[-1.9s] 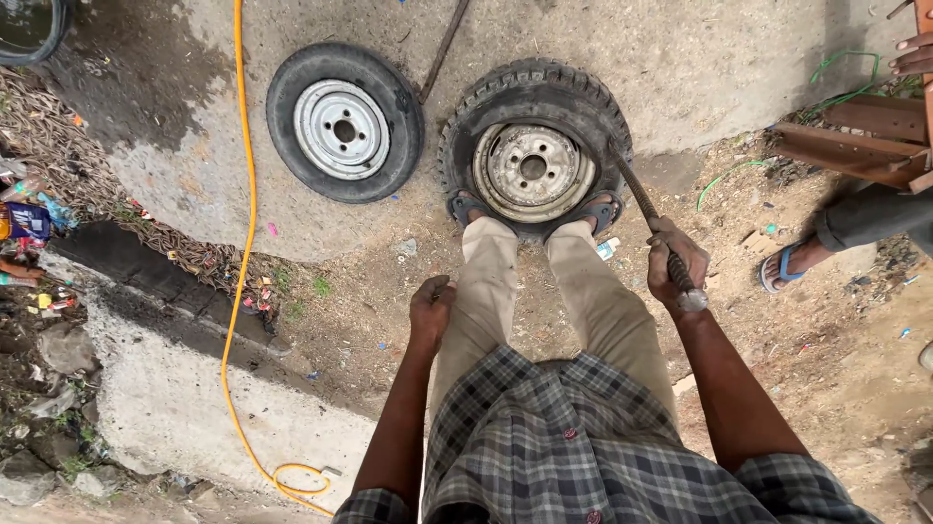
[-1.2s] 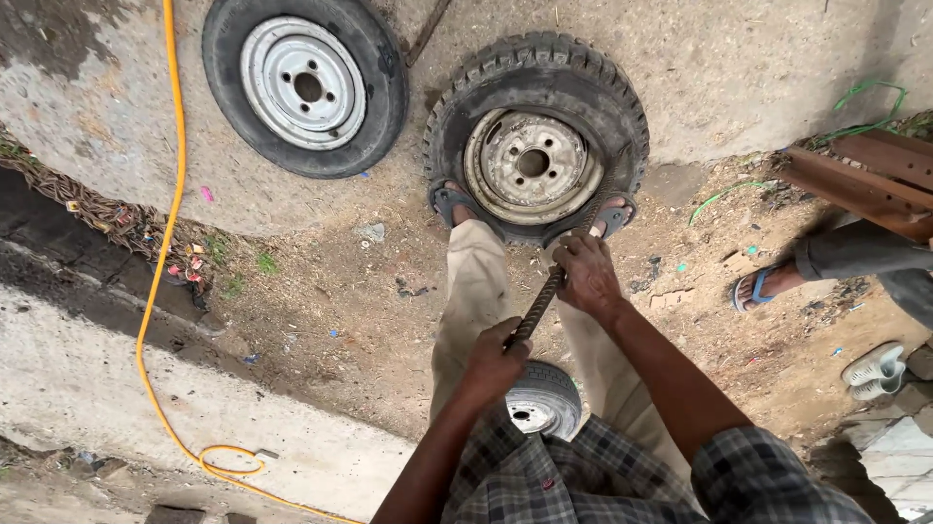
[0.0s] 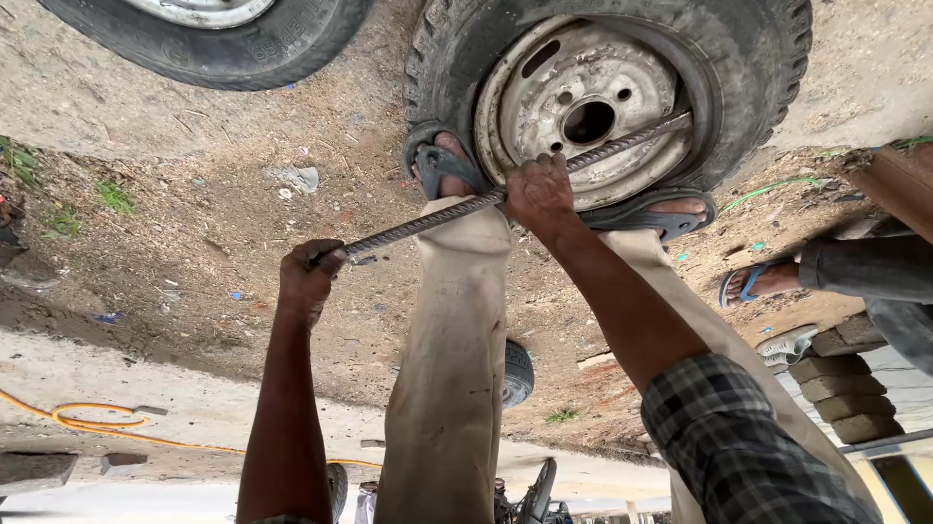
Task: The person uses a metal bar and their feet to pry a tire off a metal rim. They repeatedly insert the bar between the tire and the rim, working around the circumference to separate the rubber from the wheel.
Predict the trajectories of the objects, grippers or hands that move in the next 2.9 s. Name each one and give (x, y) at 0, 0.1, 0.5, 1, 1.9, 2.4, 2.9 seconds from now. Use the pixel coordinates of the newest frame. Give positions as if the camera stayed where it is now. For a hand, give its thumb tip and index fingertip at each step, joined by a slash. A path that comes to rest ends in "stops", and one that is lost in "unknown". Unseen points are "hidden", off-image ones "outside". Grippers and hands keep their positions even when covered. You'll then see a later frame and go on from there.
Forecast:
ribbed metal pry bar: (503, 194) (504, 183) (514, 216) (572, 292) (764, 354) (878, 335) (862, 295)
left hand: (345, 252)/(345, 244) (347, 247)/(347, 241) (380, 306)/(374, 306) (463, 402)/(444, 387) outside outside outside/(898, 386)
right hand: (516, 188)/(518, 183) (516, 190)/(519, 179) (485, 253)/(482, 227) (472, 413)/(453, 389) (685, 471)/(653, 452) (872, 467)/(800, 413) outside

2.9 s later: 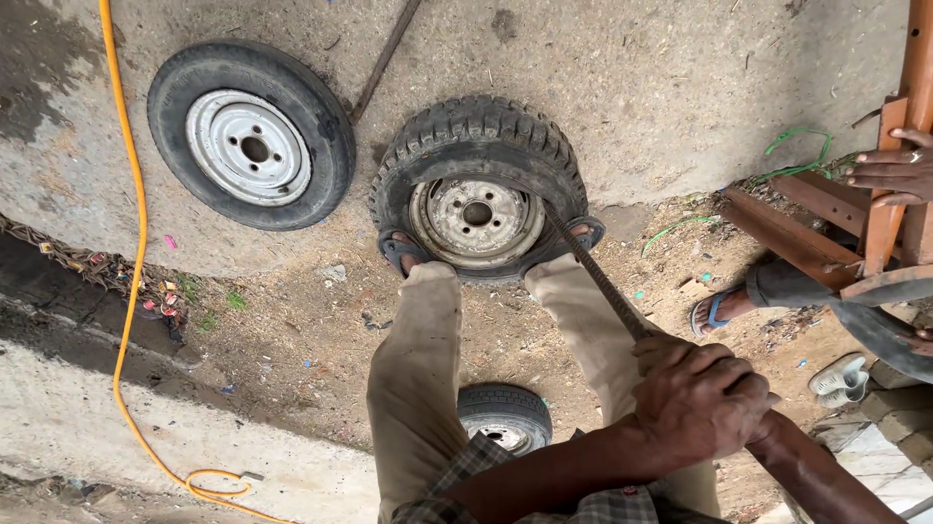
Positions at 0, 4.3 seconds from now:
left hand: (700, 360)/(669, 353) (385, 347)/(340, 329)

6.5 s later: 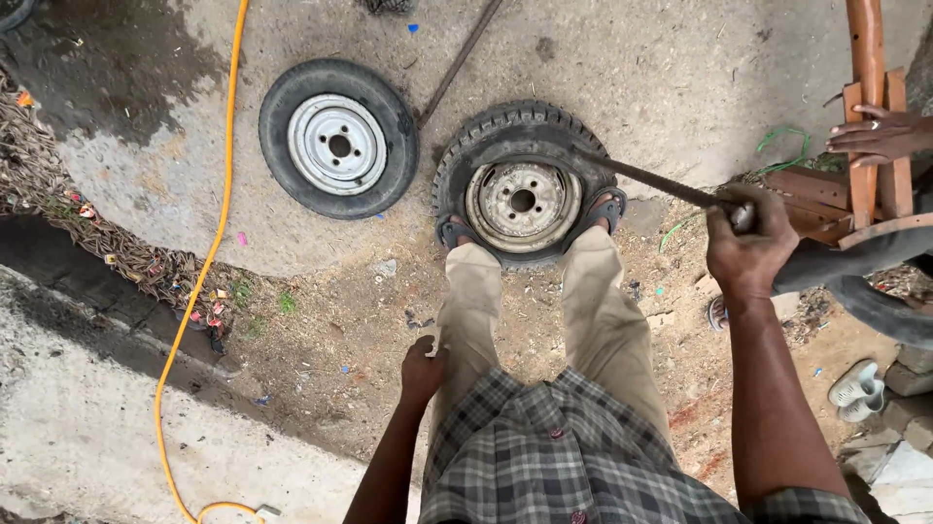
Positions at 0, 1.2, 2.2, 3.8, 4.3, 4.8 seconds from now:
ribbed metal pry bar: (659, 183) (606, 194) (580, 207) hidden hidden (550, 317)
left hand: (444, 348)/(428, 335) (403, 365)/(395, 357) (405, 364)/(399, 356) (426, 484)/(426, 473) (408, 476)/(409, 460) (366, 473)/(368, 461)
right hand: (718, 206)/(743, 188) (650, 232)/(647, 226) (625, 241)/(622, 240) unknown

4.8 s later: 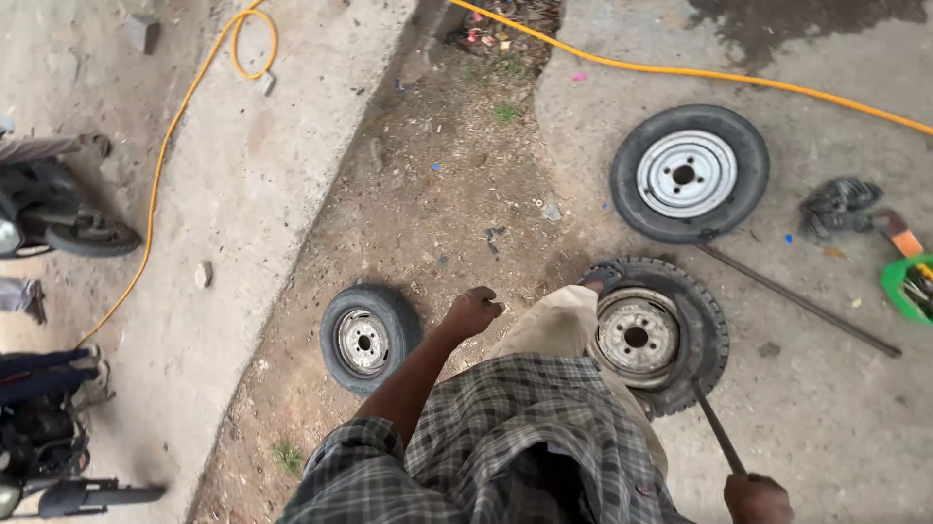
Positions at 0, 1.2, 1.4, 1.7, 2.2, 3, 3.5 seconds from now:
ribbed metal pry bar: (720, 434) (788, 424) (797, 422) (814, 423) (802, 398) (713, 295) (708, 300)
left hand: (504, 306)/(494, 297) (651, 264)/(631, 245) (671, 267)/(650, 249) (750, 255)/(734, 235) (829, 285)/(834, 259) (790, 272)/(807, 243) (782, 277)/(807, 254)
right hand: (743, 479)/(746, 481) (771, 457)/(767, 455) (778, 453)/(772, 450) (792, 445)/(784, 441) (763, 403)/(756, 401) (644, 317)/(637, 323) (615, 304)/(612, 308)

